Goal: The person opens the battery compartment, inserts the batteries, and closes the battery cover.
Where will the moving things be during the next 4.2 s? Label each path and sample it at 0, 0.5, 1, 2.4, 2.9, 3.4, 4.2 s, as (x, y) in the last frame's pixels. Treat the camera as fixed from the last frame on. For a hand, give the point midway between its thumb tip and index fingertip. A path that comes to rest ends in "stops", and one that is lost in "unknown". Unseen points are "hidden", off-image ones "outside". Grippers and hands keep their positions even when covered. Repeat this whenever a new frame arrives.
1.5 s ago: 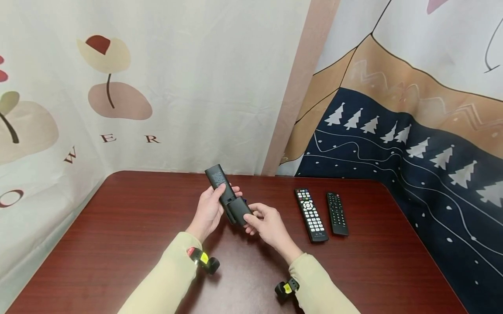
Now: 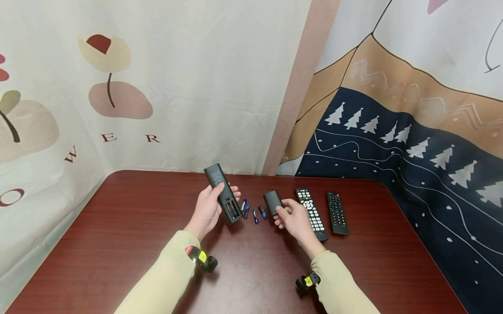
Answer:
black battery cover: (273, 202) (279, 206) stops
right hand: (270, 206) (276, 209) (277, 212) (279, 216) (276, 214) (267, 211) (255, 215)

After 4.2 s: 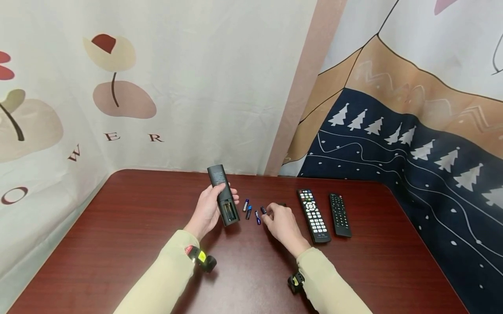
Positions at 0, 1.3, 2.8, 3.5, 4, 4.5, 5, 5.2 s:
blue and silver battery: (258, 217) (257, 215) (257, 213) (251, 213) (247, 213) (244, 214) (239, 216) (239, 216)
right hand: (257, 215) (250, 220) (251, 217) (245, 217) (243, 218) (240, 219) (235, 220) (234, 220)

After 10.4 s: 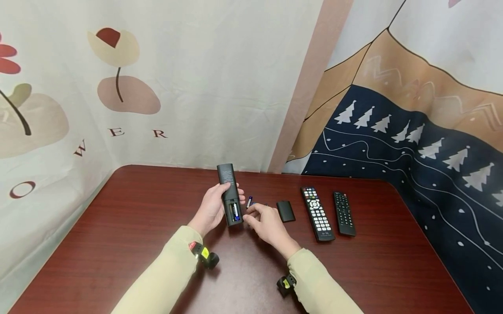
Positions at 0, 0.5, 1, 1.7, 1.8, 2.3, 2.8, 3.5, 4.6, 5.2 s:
right hand: (238, 215) (243, 213) (244, 209) (246, 206) (246, 205) (244, 205) (242, 203) stops

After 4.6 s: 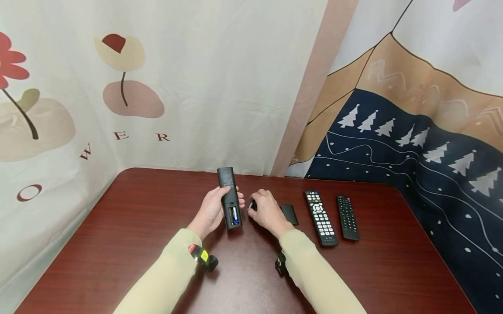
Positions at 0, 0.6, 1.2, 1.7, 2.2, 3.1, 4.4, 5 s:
blue and silver battery: (251, 205) (250, 204) (250, 205) (249, 205) (247, 207) (240, 211) (237, 214) (236, 215)
right hand: (243, 205) (242, 205) (241, 206) (240, 206) (238, 207) (232, 210) (227, 214) (226, 215)

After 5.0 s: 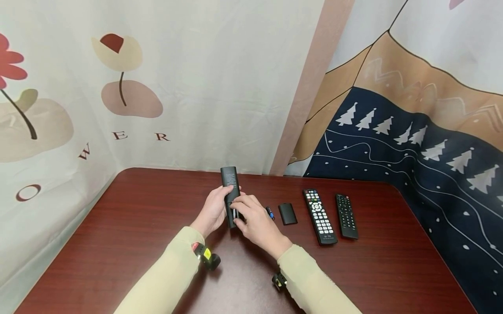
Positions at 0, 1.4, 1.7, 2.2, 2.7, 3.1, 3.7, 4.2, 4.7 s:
right hand: (225, 213) (224, 218) (224, 218) (226, 217) (226, 217) (229, 218) (237, 215) (245, 213) (253, 210)

